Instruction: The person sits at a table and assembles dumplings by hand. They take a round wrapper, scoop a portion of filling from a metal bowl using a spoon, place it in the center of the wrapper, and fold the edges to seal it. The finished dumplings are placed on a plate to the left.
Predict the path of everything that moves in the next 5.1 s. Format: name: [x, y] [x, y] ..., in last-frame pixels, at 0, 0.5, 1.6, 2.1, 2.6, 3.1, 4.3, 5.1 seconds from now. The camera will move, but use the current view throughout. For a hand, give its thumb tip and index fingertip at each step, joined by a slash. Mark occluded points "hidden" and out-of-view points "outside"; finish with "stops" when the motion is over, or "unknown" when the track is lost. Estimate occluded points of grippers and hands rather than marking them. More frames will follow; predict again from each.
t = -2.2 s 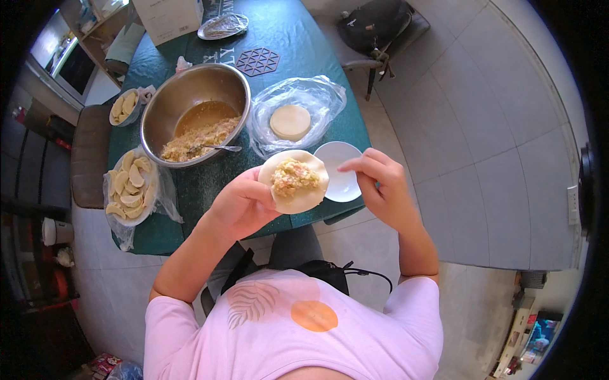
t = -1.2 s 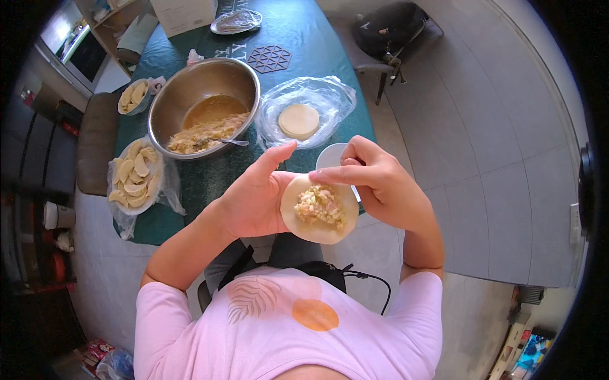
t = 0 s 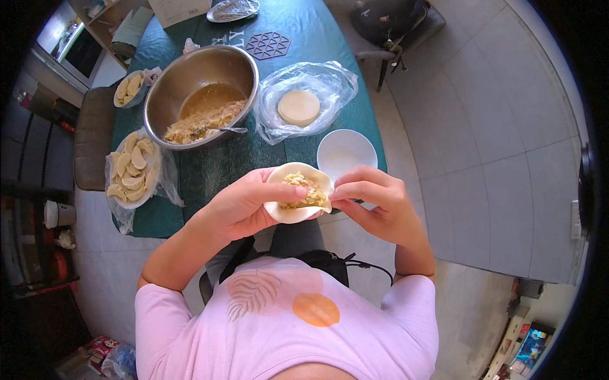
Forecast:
filled dumpling: [299, 192] [296, 198] [298, 206] [297, 210] [296, 214] stops
left hand: [303, 190]/[317, 180] [294, 182]/[312, 183] [316, 194]/[314, 188] [319, 201]/[313, 196] [318, 203]/[311, 198] [315, 210]/[313, 204] [308, 214]/[309, 208] [303, 220]/[307, 201]
right hand: [337, 205]/[335, 197] [337, 210]/[331, 200] [331, 203]/[333, 191] [328, 205]/[327, 196] [326, 213]/[329, 201] [330, 212]/[331, 203] [324, 218]/[326, 209] [325, 220]/[327, 210]

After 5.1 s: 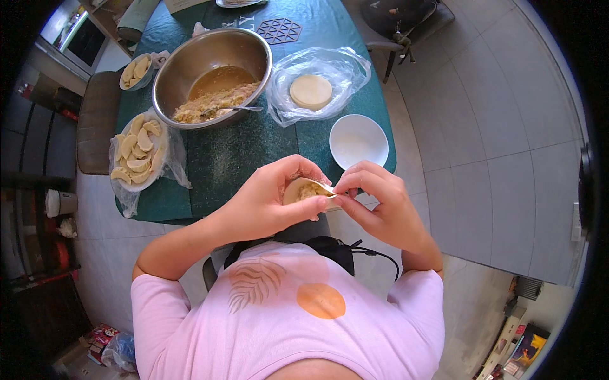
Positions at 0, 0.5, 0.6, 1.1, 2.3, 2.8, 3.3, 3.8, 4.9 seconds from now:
filled dumpling: [310, 195] [314, 200] [314, 201] [314, 198] [330, 199] [333, 199] [333, 199] [319, 175] [280, 166]
left hand: [318, 200]/[322, 181] [325, 196]/[322, 193] [325, 198]/[323, 195] [320, 193]/[325, 183] [323, 193]/[326, 184] [324, 191]/[326, 184] [322, 194]/[327, 184] [311, 187]/[299, 154] [274, 178]/[266, 147]
right hand: [340, 201]/[343, 191] [341, 203]/[342, 194] [341, 203]/[341, 194] [340, 202]/[341, 190] [341, 196]/[342, 183] [339, 198]/[343, 185] [340, 194]/[341, 181] [329, 174]/[335, 160] [299, 168]/[306, 146]

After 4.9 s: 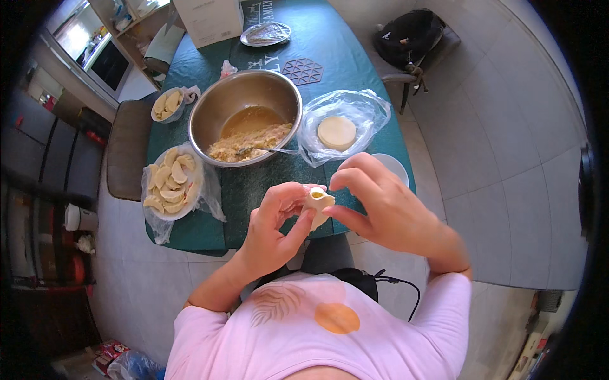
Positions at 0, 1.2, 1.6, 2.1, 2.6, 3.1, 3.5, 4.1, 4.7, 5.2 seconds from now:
filled dumpling: [318, 205] [208, 213] [183, 210] [170, 215] [162, 214] [163, 214] [169, 216] [219, 235] [201, 164] [194, 165]
left hand: [311, 215]/[305, 189] [201, 214]/[199, 193] [168, 213]/[171, 194] [164, 220]/[160, 204] [155, 220]/[150, 203] [156, 220]/[149, 203] [176, 226]/[161, 212] [208, 229]/[210, 211] [189, 236]/[193, 229] [191, 237]/[193, 230]
right hand: [335, 208]/[341, 189] [216, 196]/[228, 192] [184, 210]/[180, 196] [174, 218]/[172, 203] [176, 230]/[180, 210] [178, 232]/[183, 216] [186, 221]/[181, 210] [208, 227]/[217, 221] [196, 158]/[199, 153] [186, 159]/[186, 161]

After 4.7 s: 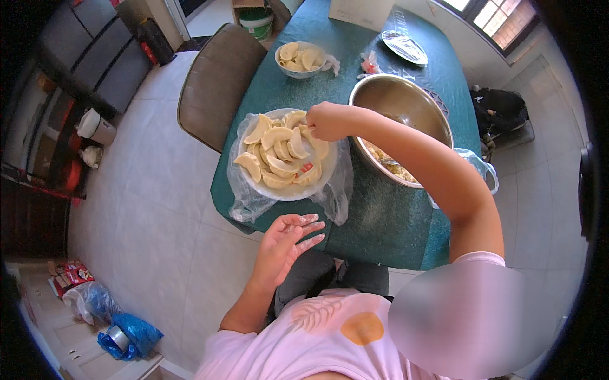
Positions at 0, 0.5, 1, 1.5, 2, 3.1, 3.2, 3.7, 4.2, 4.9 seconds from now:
filled dumpling: [319, 144] [309, 141] [305, 141] [304, 141] [298, 145] [295, 145] [294, 145] [292, 147] [306, 137] [306, 137]
left hand: [299, 229]/[303, 221] [297, 229]/[301, 221] [300, 228]/[303, 221] [301, 227]/[305, 221] [299, 227]/[302, 221] [302, 227]/[306, 222] [304, 227]/[306, 222] [302, 229]/[304, 223] [311, 228]/[313, 224] [438, 229]/[445, 221]
right hand: [318, 135]/[319, 130] [304, 130]/[299, 130] [312, 142]/[298, 141] [309, 146]/[296, 135] [309, 142]/[301, 130] [306, 142]/[305, 133] [304, 142]/[305, 132] [304, 141]/[300, 128] [418, 245]/[418, 242] [442, 189]/[444, 185]

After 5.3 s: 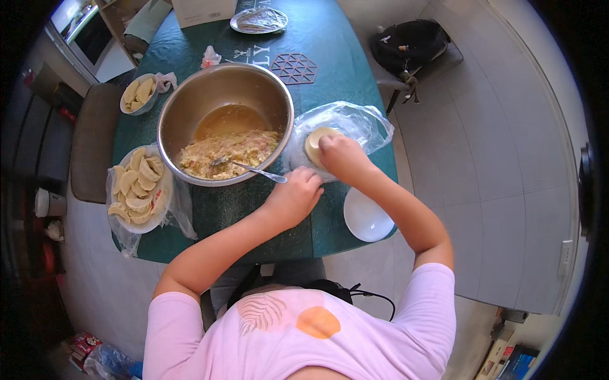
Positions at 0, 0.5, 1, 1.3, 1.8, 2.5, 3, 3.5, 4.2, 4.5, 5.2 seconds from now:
round dumpling wrapper: [322, 145] [342, 129] [308, 246] [271, 255] [233, 243] [229, 239] [214, 226] [203, 208] stops
metal spoon: [247, 168] [247, 168] [247, 168] [255, 170] [236, 163] [241, 175] [209, 161] [213, 131] [206, 158] [205, 157] [206, 148]
left hand: [318, 192]/[317, 184] [326, 180]/[332, 169] [326, 242]/[321, 222] [280, 249]/[278, 238] [230, 231]/[251, 231] [225, 229]/[248, 228] [213, 221]/[230, 209] [202, 210]/[217, 195] stops
right hand: [328, 156]/[324, 148] [349, 125]/[349, 124] [330, 210]/[322, 199] [283, 188]/[263, 173] [244, 167]/[231, 162] [271, 198]/[249, 191] [233, 173]/[212, 171] [219, 137]/[209, 130] [232, 165]/[206, 160] [228, 172]/[210, 164] [227, 155]/[208, 150]

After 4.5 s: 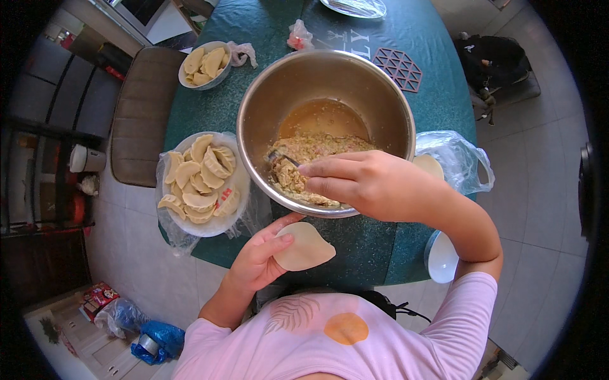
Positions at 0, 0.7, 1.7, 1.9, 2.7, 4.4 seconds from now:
round dumpling wrapper: [304, 246] [306, 249] [307, 250] [308, 250] [297, 222] [331, 204]
metal spoon: [294, 162] [293, 148] [331, 182] [331, 195] [378, 131] [377, 240]
left hand: [288, 235]/[302, 213] [288, 238]/[303, 213] [292, 240]/[306, 210] [294, 239]/[306, 209] [280, 208]/[299, 189] [302, 175]/[338, 168]
right hand: [337, 204]/[315, 189] [330, 172]/[307, 162] [373, 213]/[361, 201] [370, 215]/[361, 207] [456, 125]/[434, 127] [418, 303]/[419, 296]

